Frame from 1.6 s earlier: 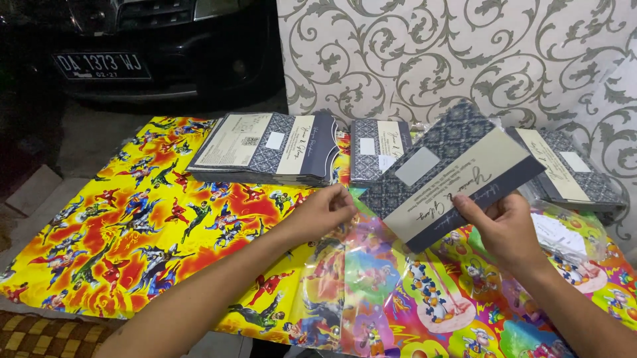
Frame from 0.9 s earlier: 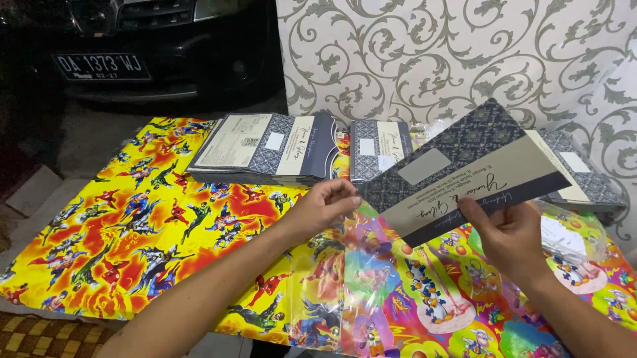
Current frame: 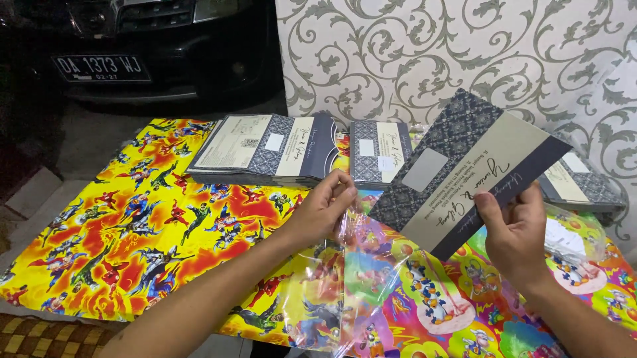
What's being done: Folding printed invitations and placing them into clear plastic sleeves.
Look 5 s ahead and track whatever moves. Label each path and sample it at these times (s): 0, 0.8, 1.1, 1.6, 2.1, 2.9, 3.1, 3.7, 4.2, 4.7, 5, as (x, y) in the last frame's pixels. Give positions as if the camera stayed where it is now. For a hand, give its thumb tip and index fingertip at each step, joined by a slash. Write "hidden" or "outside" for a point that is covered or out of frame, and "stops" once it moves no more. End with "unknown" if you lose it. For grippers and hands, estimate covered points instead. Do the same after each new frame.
folded navy and cream invitation: (466, 175) (482, 169) (474, 175) (447, 188) (442, 185) (429, 190) (427, 192) (425, 202) (423, 196) (417, 202) (423, 206)
left hand: (355, 190)/(354, 196) (371, 227)/(372, 205) (370, 228)/(375, 203) (371, 230)/(377, 206) (373, 230)/(376, 197) (374, 228)/(361, 185) (372, 226)/(365, 185) (362, 224)/(361, 186) (370, 236)/(374, 207) (366, 234)/(362, 198) (367, 233)/(368, 200)
right hand: (480, 197)/(498, 176) (496, 194)/(521, 172) (488, 195)/(508, 171) (465, 201)/(476, 184) (455, 204)/(469, 179) (444, 216)/(456, 203) (436, 215)/(440, 225) (444, 222)/(419, 220) (423, 227)/(419, 217) (427, 231)/(429, 247) (431, 228)/(428, 240)

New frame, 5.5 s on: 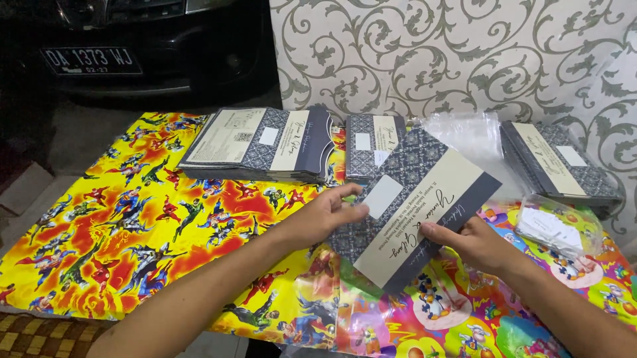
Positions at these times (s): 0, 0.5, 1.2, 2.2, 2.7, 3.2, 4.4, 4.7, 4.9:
folded navy and cream invitation: (411, 207) (410, 206) (402, 217) (385, 249) (393, 248) (393, 240) (390, 264) (395, 271) (392, 272)
clear plastic sleeve: (340, 280) (343, 277) (347, 278) (380, 265) (393, 259) (392, 254) (390, 267) (395, 273) (392, 273)
left hand: (358, 208)/(365, 195) (347, 192)/(349, 206) (345, 186)/(356, 204) (366, 207)/(374, 192) (364, 202)/(371, 198) (353, 216)/(356, 214) (364, 209)/(365, 180) (366, 224)/(371, 195) (366, 234)/(374, 190)
right hand: (425, 232)/(417, 231) (426, 236)/(416, 230) (418, 243)/(412, 242) (402, 251)/(399, 235) (412, 231)/(407, 193) (422, 212)/(413, 198) (408, 241)/(401, 197) (411, 224)/(400, 199) (412, 232)/(404, 200)

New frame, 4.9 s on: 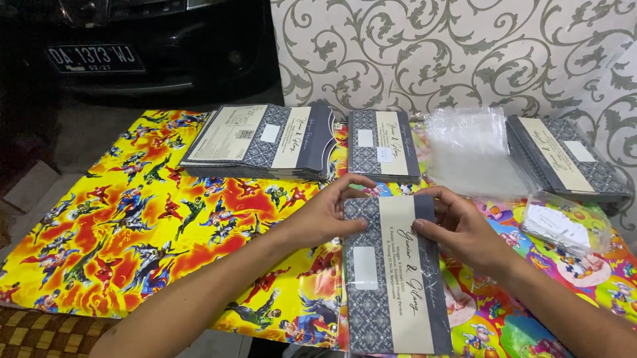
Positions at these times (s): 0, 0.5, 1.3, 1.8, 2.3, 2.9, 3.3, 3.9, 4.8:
folded navy and cream invitation: (394, 271) (394, 283) (392, 290) (393, 290) (367, 304) (366, 308) (371, 309) (372, 307) (362, 298)
clear plastic sleeve: (394, 272) (394, 283) (392, 288) (393, 288) (367, 302) (366, 306) (371, 307) (373, 305) (362, 296)
left hand: (368, 233)/(376, 188) (368, 219)/(373, 197) (370, 227)/(372, 200) (369, 218)/(372, 212) (374, 229)/(377, 222) (394, 265)/(389, 238) (394, 256)/(391, 237) (391, 257)/(384, 238) (371, 233)/(365, 231)
right hand: (415, 230)/(407, 197) (419, 220)/(409, 193) (421, 215)/(412, 200) (412, 229)/(413, 204) (402, 247)/(394, 242) (403, 241)/(403, 249) (405, 232)/(404, 237) (407, 231)/(405, 232) (545, 212)/(543, 213)

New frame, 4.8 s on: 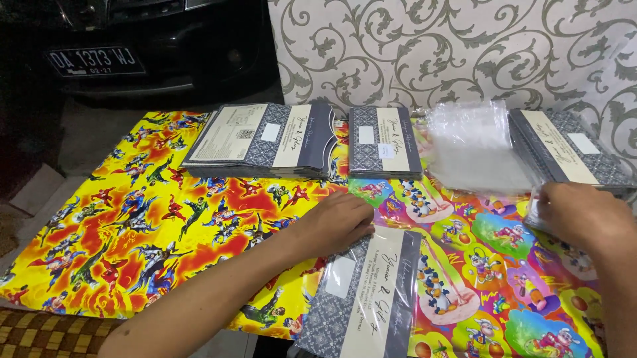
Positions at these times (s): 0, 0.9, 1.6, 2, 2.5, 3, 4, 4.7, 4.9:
folded navy and cream invitation: (364, 293) (365, 284) (370, 298) (367, 297) (379, 291) (401, 293) (413, 293) stops
clear plastic sleeve: (364, 291) (365, 282) (370, 296) (367, 295) (379, 289) (401, 291) (413, 292) stops
small white paper slip: hidden (562, 180) (399, 238) (405, 267) (412, 261) (417, 254) (421, 251) (427, 259) (428, 261)
left hand: (373, 229)/(367, 227) (370, 212)/(359, 214) (380, 227)/(382, 227) (376, 228)/(380, 225) (368, 212)/(372, 193) (363, 217)/(371, 216) (365, 239)/(375, 233) (374, 245)/(386, 230) (370, 240)/(373, 231)
right hand: (548, 204)/(547, 205) (532, 163)/(532, 149) (406, 230)/(395, 216) (399, 247)/(405, 246) (405, 241)/(404, 210) (410, 238)/(403, 231) (428, 237)/(417, 230) (399, 253)/(387, 227) (414, 249)/(401, 226)

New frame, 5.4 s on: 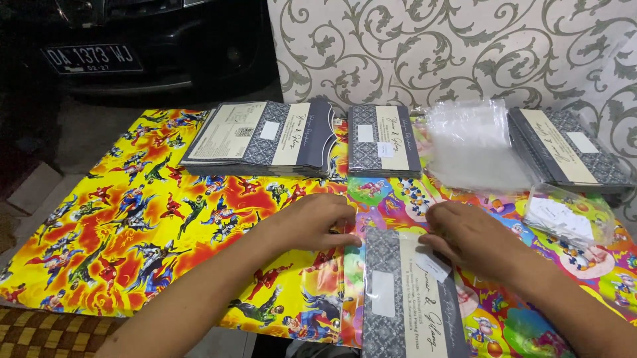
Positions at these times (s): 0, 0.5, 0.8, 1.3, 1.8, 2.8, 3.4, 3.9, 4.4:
folded navy and cream invitation: (411, 299) (411, 298) (411, 297) (424, 185) (391, 153) (381, 140) stops
clear plastic sleeve: (411, 299) (411, 298) (411, 297) (422, 185) (391, 153) (381, 140) stops
small white paper slip: (431, 266) (431, 267) (438, 243) (449, 205) (368, 162) (362, 144) stops
left hand: (358, 245)/(344, 233) (374, 258)/(368, 219) (379, 258)/(374, 225) (336, 165)/(340, 171) (362, 213)/(365, 191) (350, 109)/(338, 96) (320, 119)/(295, 117) (333, 134)/(300, 119) (327, 130)/(301, 119)
right hand: (423, 240)/(433, 233) (419, 243)/(407, 231) (408, 245)/(398, 217) (482, 167)/(472, 154) (416, 217)/(407, 184) (408, 137)/(406, 131) (395, 146)/(394, 136) (398, 144)/(394, 135) (400, 144)/(395, 136)

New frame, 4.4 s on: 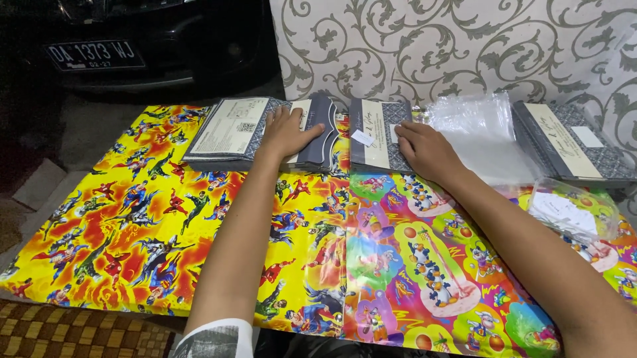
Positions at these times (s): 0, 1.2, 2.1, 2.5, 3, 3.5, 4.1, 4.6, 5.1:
unfolded printed invitation: (260, 127) (259, 127) (255, 123) (265, 71) (295, 109) (326, 121) (161, 89) (156, 99) (273, 116)
left hand: (327, 124)/(301, 114) (321, 120)/(301, 112) (286, 93)/(293, 95) (213, 16)/(228, 4) (248, 80)/(246, 92) (266, 69)/(276, 77) (228, 98)/(242, 100) (230, 107)/(240, 112) (271, 106)/(282, 107)
right hand: (401, 138)/(396, 130) (399, 137)/(395, 130) (400, 138)/(396, 129) (399, 139)/(395, 128) (398, 139)/(394, 128) (399, 140)/(402, 144) (399, 140)/(395, 130) stops

